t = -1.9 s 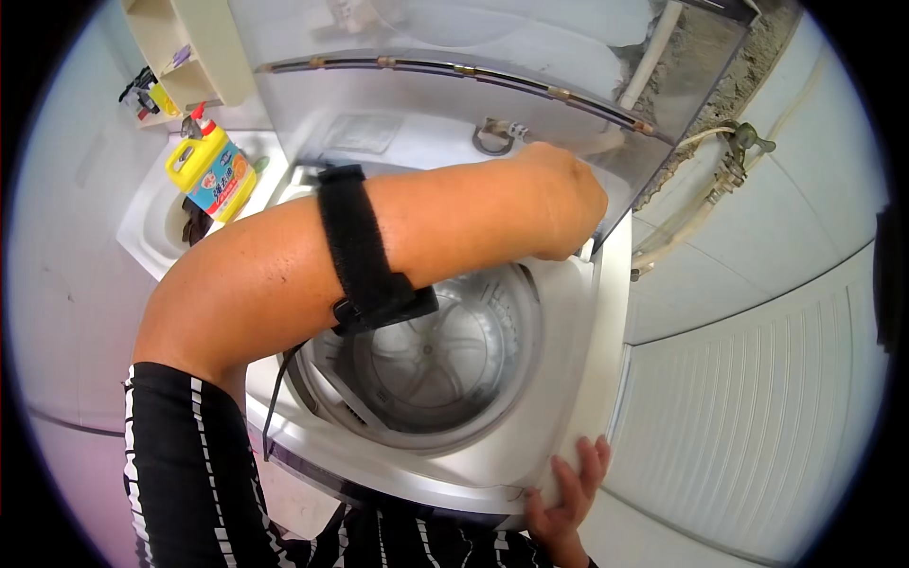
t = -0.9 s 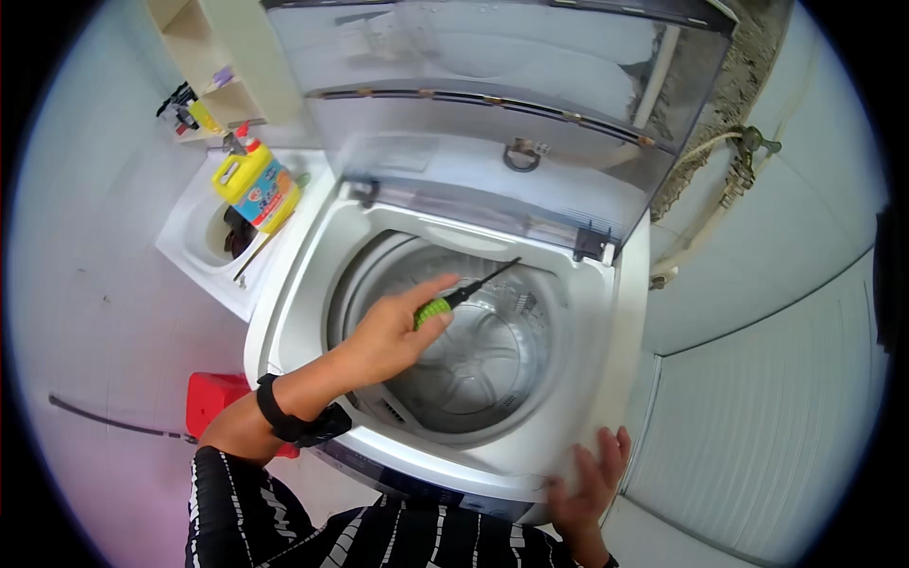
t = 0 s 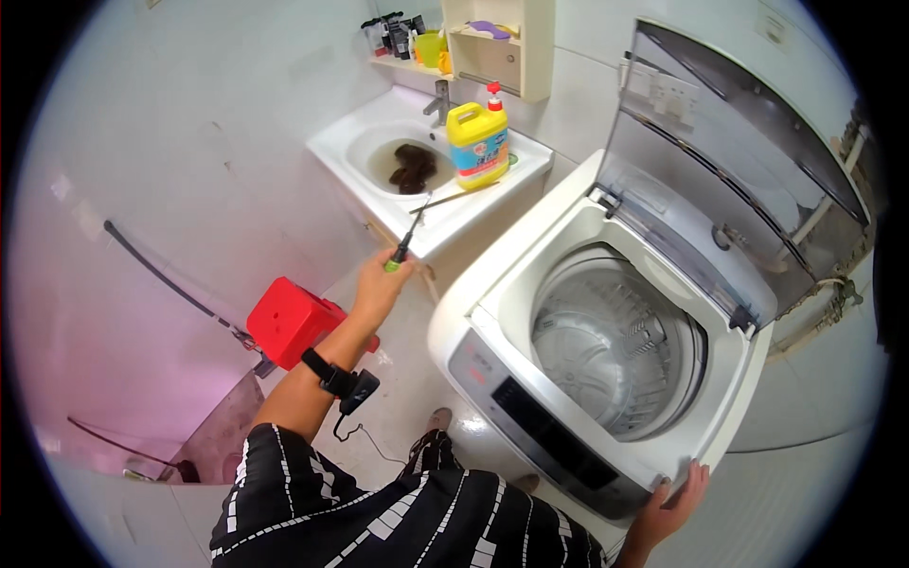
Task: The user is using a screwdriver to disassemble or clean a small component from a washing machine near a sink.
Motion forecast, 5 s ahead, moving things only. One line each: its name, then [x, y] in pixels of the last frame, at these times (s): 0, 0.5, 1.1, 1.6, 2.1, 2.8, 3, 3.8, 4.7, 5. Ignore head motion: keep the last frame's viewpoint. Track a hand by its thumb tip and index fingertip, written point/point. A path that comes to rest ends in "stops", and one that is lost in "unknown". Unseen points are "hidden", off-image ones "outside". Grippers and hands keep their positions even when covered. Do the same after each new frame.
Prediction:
green-handled screwdriver: [403, 246] [419, 223] [395, 207] [404, 214] [413, 221] [434, 232] [428, 202] [377, 178] [375, 165] [356, 160]
small grayish cloth wad: [422, 222] [422, 222] [422, 222] [422, 222] [422, 222] hidden hidden [375, 183] [377, 162] [411, 177]
left hand: [410, 258]/[407, 259] [419, 228]/[414, 226] [389, 210]/[389, 205] [420, 193]/[418, 190] [404, 223]/[408, 215] [422, 231]/[428, 226] [421, 210]/[420, 212] [379, 186]/[378, 188] [379, 170]/[382, 173] [361, 165]/[360, 169]
right hand: [666, 480]/[692, 459] [630, 458]/[651, 441] [635, 460]/[650, 447] [554, 394]/[577, 390] [554, 403]/[573, 400] [550, 395]/[564, 383] [557, 410]/[573, 398] [427, 293]/[438, 278] [386, 173]/[390, 175] [420, 186]/[421, 185]

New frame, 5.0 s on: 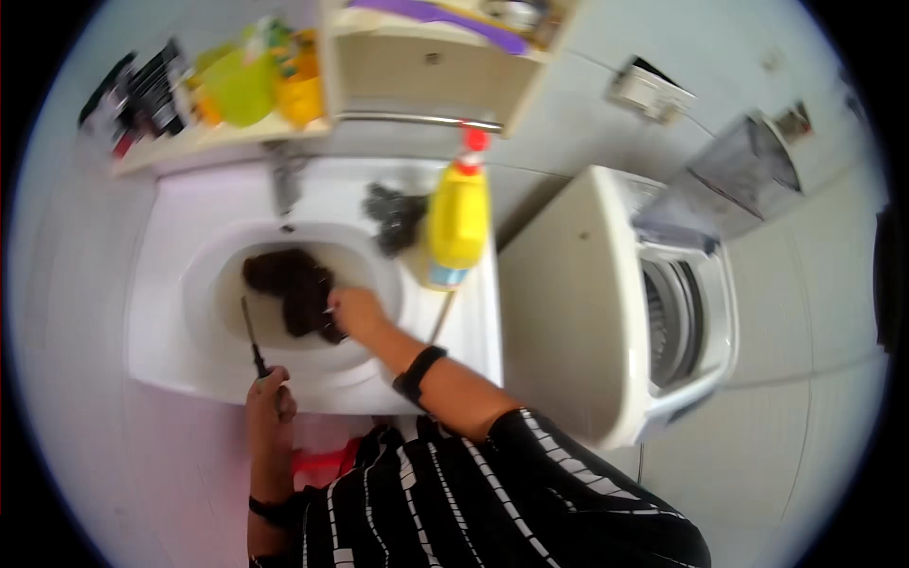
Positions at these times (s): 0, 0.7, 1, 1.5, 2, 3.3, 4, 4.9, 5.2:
green-handled screwdriver: [260, 362] [250, 379] [263, 374] [300, 370] [324, 367] [413, 365] [603, 427] [612, 415] [639, 390]
small grayish cloth wad: [330, 308] [347, 297] [335, 293] [328, 293] [355, 298] [438, 329] [651, 400] [683, 366] [692, 355]
left hand: [276, 365]/[278, 368] [265, 384]/[269, 389] [279, 382]/[281, 385] [295, 384]/[299, 377] [319, 383]/[316, 370] [404, 384]/[406, 326] [589, 441]/[616, 397] [608, 431]/[618, 387] [633, 404]/[644, 366]
right hand: [339, 304]/[336, 301] [347, 295]/[344, 287] [342, 288]/[335, 280] [335, 285]/[328, 282] [366, 283]/[358, 281] [447, 324]/[444, 311] [630, 392]/[619, 380] [660, 397]/[673, 383] [664, 399]/[679, 381]

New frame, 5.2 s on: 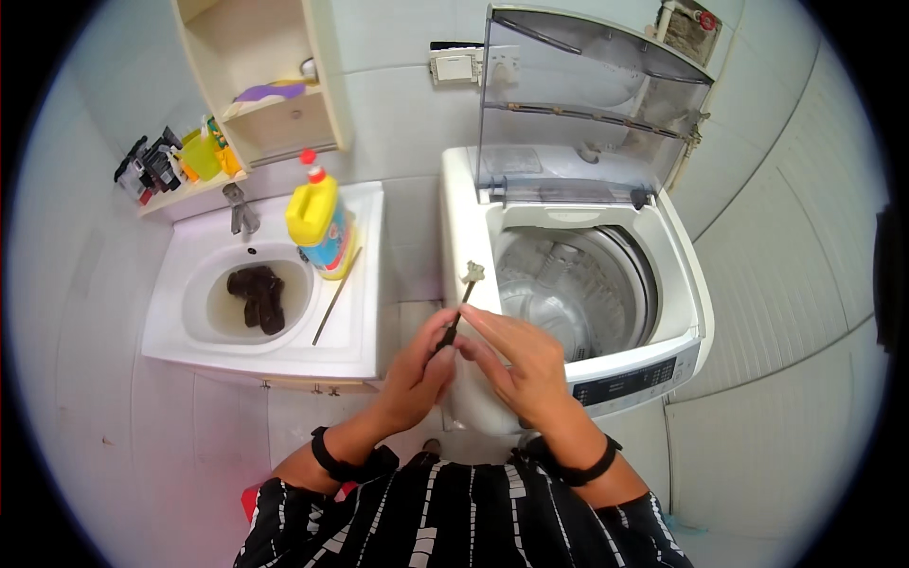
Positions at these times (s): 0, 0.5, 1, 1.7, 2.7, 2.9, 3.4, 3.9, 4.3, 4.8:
green-handled screwdriver: [450, 332] [493, 265] [493, 245] [486, 238] [497, 232] stops
small grayish cloth wad: [474, 271] [511, 210] [504, 207] [493, 208] [497, 201] stops
left hand: [441, 348]/[451, 304] [494, 276]/[492, 268] [498, 250]/[490, 244] [491, 241]/[484, 236] [503, 236]/[491, 230] [507, 236]/[496, 227] [499, 234]/[489, 222] [513, 235]/[503, 233] [516, 230]/[508, 229] [505, 229]/[492, 221]
right hand: [476, 340]/[467, 306] [712, 325]/[719, 299] [712, 319]/[720, 290] [706, 313]/[714, 287] [688, 314]/[697, 291] stops

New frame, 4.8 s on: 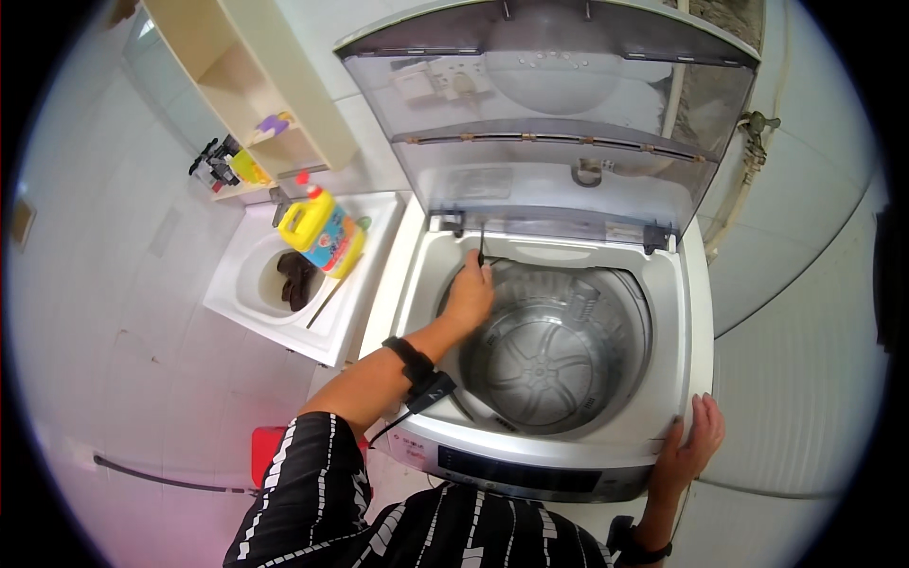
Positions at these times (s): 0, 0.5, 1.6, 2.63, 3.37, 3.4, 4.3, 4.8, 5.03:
translucent washing machine lid: [554, 138] [540, 259] [546, 148] stops
left hand: [482, 258]/[473, 246] [474, 270]/[473, 252] [479, 264]/[474, 253] [478, 261]/[480, 244] [478, 257]/[481, 250] [477, 256]/[480, 248] [484, 267]/[492, 269] [487, 257]/[494, 259] [489, 260]/[496, 259]
right hand: [680, 418]/[696, 395] [555, 337]/[712, 316] [680, 64]/[691, 27] [679, 66]/[694, 30] [684, 68]/[698, 33] [684, 67]/[698, 33] [682, 69]/[695, 32] [681, 68]/[691, 26] [678, 65]/[689, 23]

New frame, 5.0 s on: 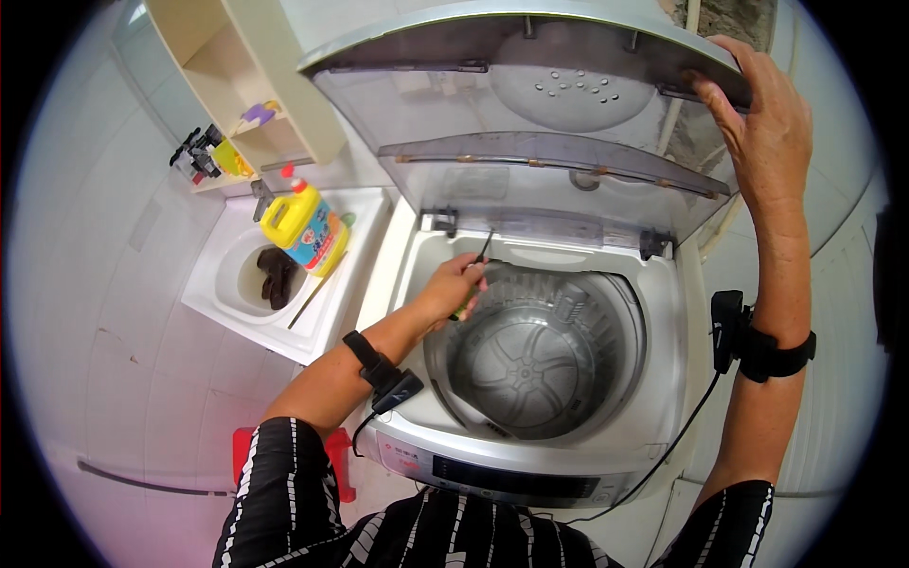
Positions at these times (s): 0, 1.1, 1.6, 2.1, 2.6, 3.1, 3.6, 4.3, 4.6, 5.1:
green-handled screwdriver: [479, 260] [482, 250] [488, 254] [482, 269] [501, 268] [509, 268] [501, 287] [505, 273] stops
translucent washing machine lid: [548, 153] [545, 158] [552, 158] [563, 156] [559, 155] [570, 157] [568, 157] [565, 159] [571, 158] [559, 156]
left hand: [481, 262]/[488, 260] [485, 252]/[490, 236] [491, 256]/[497, 249] [480, 272]/[487, 276] [502, 269]/[507, 278] [514, 264]/[518, 272] [505, 285]/[509, 293] [508, 274]/[514, 281] stops
right hand: [697, 75]/[711, 35] [703, 83]/[714, 42] [709, 94]/[730, 54] [709, 88]/[730, 52] [700, 92]/[714, 57] [711, 93]/[732, 58] [706, 91]/[727, 54] [704, 87]/[727, 53] [706, 87]/[731, 54] [694, 68]/[713, 51]

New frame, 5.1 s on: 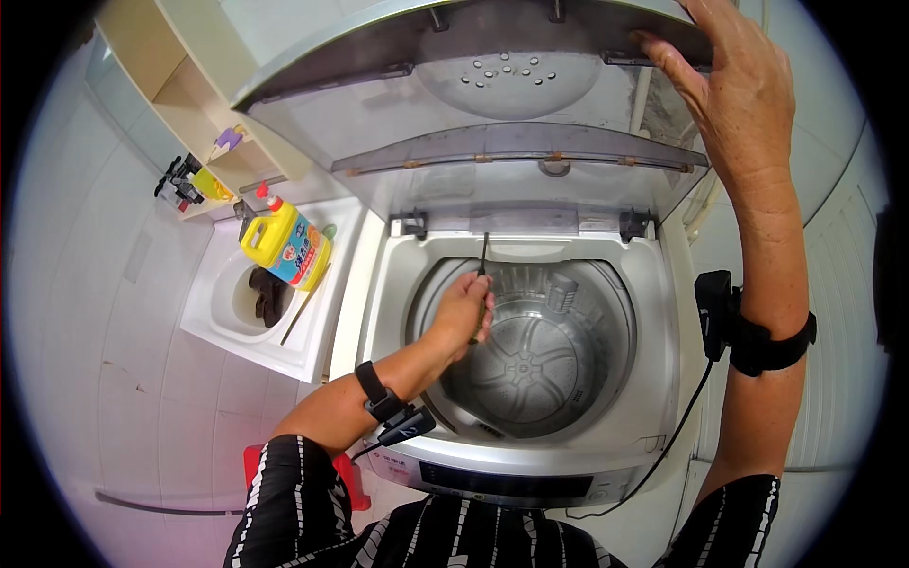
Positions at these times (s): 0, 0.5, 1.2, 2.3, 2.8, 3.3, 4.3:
green-handled screwdriver: [481, 273] [482, 274] [473, 261] [491, 252] [518, 251] [536, 251] [547, 253]
translucent washing machine lid: [514, 146] [514, 149] [513, 152] [508, 150] [520, 145] [522, 146] [541, 144]
left hand: [483, 273]/[491, 279] [483, 272]/[492, 279] [473, 258]/[482, 265] [490, 257]/[497, 262] [518, 253]/[523, 261] [538, 253]/[543, 260] [546, 255]/[550, 261]
right hand: [653, 30]/[669, 8] [657, 40]/outside [663, 48]/[685, 8] [654, 46]/outside [674, 46]/[682, 3] [668, 47]/[689, 4] [663, 42]/[684, 1]

